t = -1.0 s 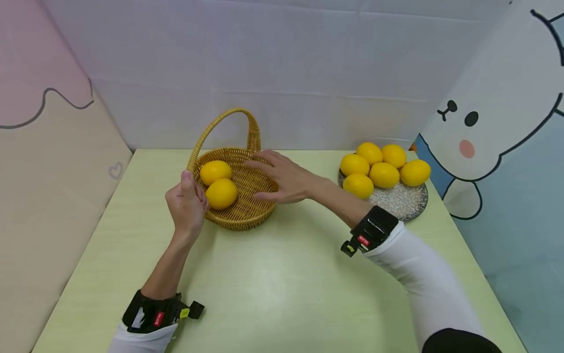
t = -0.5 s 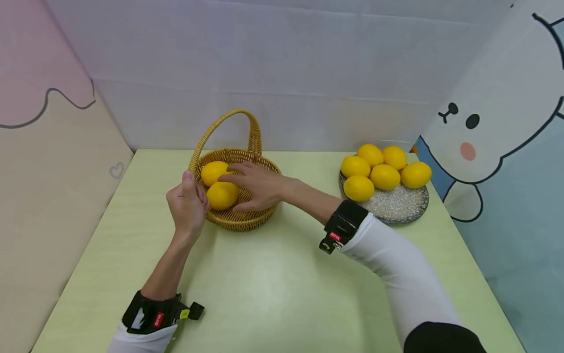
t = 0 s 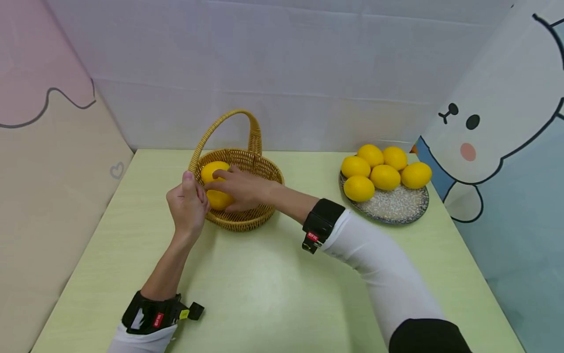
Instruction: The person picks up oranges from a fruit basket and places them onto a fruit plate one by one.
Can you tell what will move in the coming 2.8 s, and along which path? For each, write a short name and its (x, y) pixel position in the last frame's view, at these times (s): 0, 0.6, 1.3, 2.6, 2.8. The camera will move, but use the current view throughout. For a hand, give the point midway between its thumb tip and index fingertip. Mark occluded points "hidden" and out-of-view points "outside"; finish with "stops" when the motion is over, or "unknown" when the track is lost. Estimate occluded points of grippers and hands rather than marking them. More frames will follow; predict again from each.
yellow oval citrus fruit: (221, 196) (221, 197) (224, 195) (248, 171) (262, 168)
right hand: (214, 200) (215, 206) (217, 200) (240, 174) (255, 170)

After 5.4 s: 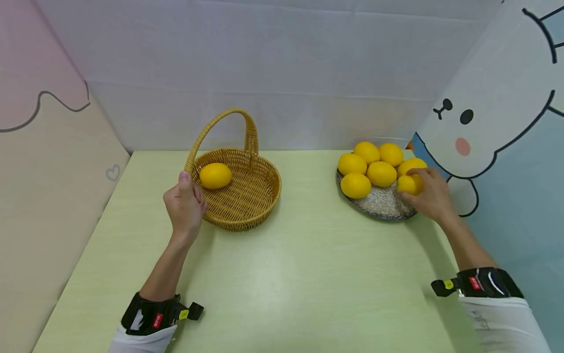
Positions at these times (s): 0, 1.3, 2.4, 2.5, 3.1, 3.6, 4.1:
right hand: (403, 184) (400, 183) (370, 173) (361, 172) (304, 173) (262, 173) (231, 170)

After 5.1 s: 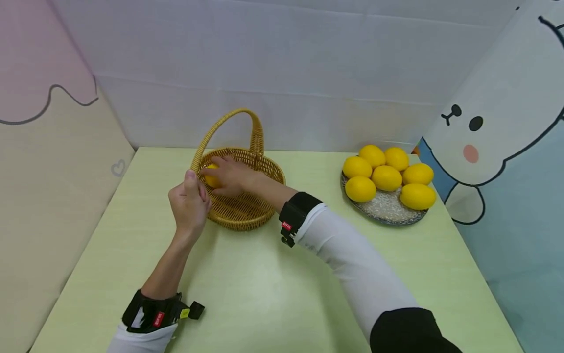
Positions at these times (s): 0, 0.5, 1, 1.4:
right hand: (205, 182) (207, 179) (211, 179) (217, 175)

